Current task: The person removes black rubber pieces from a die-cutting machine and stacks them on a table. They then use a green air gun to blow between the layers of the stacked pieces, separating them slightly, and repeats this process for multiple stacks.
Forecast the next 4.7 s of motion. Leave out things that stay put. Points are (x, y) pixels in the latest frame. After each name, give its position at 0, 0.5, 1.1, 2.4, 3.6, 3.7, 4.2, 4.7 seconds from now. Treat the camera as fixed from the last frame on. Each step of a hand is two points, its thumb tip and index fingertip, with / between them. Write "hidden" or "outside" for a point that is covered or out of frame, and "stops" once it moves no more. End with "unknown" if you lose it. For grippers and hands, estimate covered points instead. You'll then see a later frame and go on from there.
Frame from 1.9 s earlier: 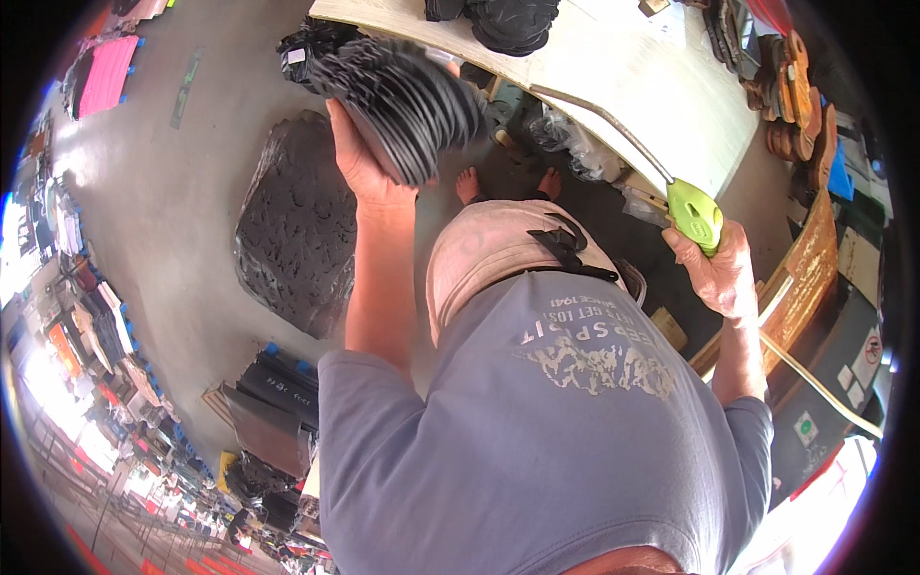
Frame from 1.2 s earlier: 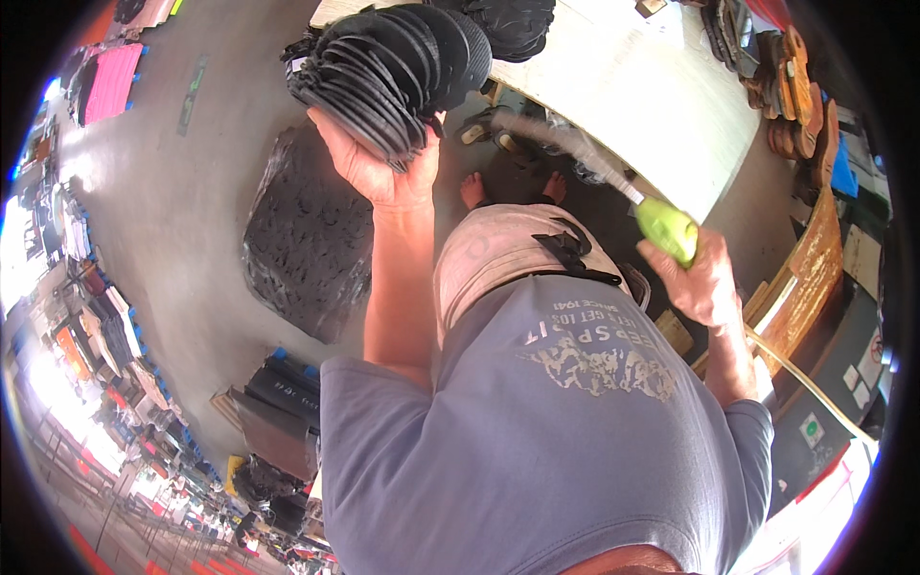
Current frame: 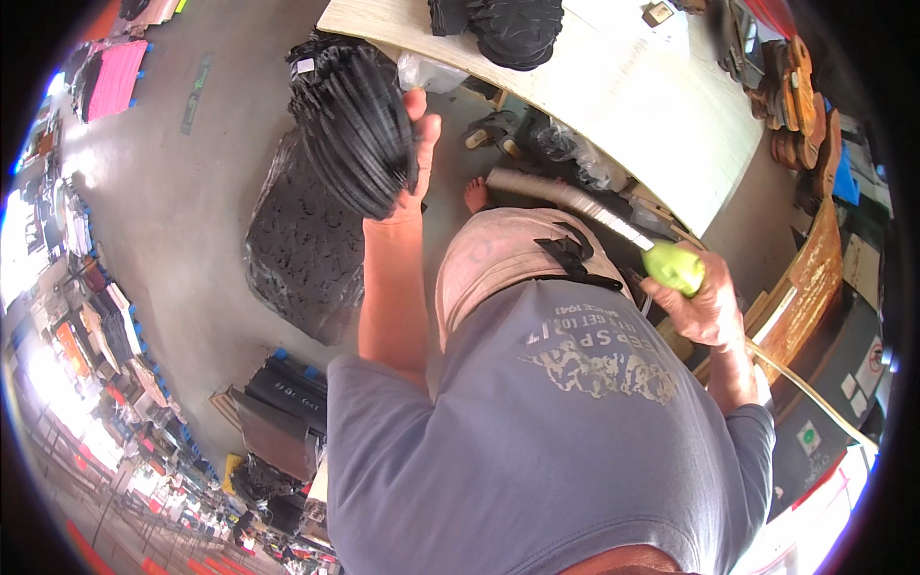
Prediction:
stack of black rubber pieces: (359, 129) (335, 199) (416, 226) (628, 186) (591, 160) (568, 160) (483, 151) (467, 143)
green air gun: (671, 266) (659, 271) (636, 250) (732, 279) (732, 279) (732, 279) (698, 236) (688, 272)
left hand: (318, 131)/(350, 75) (325, 158)/(362, 133) (420, 221)/(460, 187) (508, 122)/(577, 128) (560, 159)/(562, 115) (529, 161)/(533, 116) (439, 158)/(449, 131) (415, 150)/(428, 125)
right hand: (644, 288)/(646, 257) (637, 290)/(644, 272) (632, 278)/(638, 251) (684, 213)/(687, 181) (720, 220)/(730, 217) (726, 248)/(736, 251) (698, 254)/(698, 257) (677, 285)/(679, 255)

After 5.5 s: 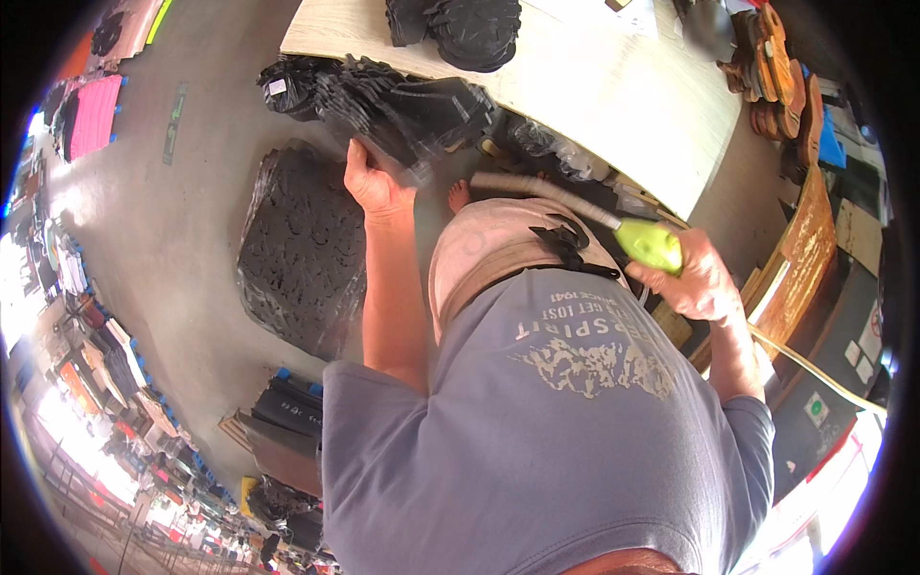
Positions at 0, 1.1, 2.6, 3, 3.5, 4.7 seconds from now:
stack of black rubber pieces: (402, 118) (394, 135) outside outside outside outside
green air gun: (648, 243) (643, 256) (721, 259) stops
left hand: (339, 145)/(363, 108) (346, 145)/(362, 123) outside outside outside (701, 107)/(699, 108)
right hand: (637, 265)/(630, 232) (602, 280)/(601, 243) (494, 28)/(511, 39) (485, 32)/(518, 49) (489, 28)/(530, 34) (870, 418)/(869, 420)

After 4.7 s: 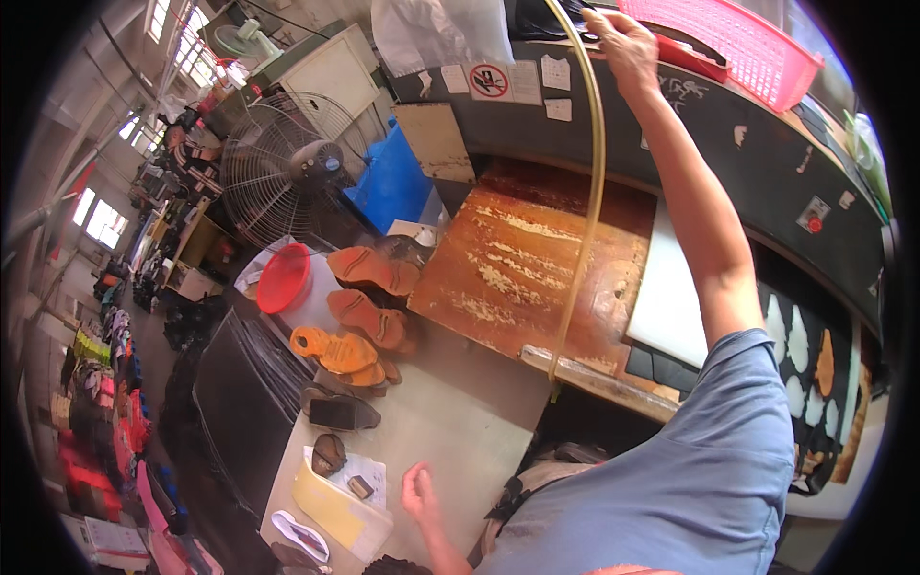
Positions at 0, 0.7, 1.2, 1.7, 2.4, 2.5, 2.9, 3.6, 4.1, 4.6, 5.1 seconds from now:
black plastic bag: (546, 17) hidden hidden hidden (491, 552) outside outside (449, 562) (422, 564) outside outside
left hand: (420, 473)/(423, 466) (456, 447)/(454, 442) (457, 447)/(456, 442) (463, 460)/(463, 454) (422, 569)/(449, 533) outside/(441, 550) outside/(427, 571) outside outside outside outside

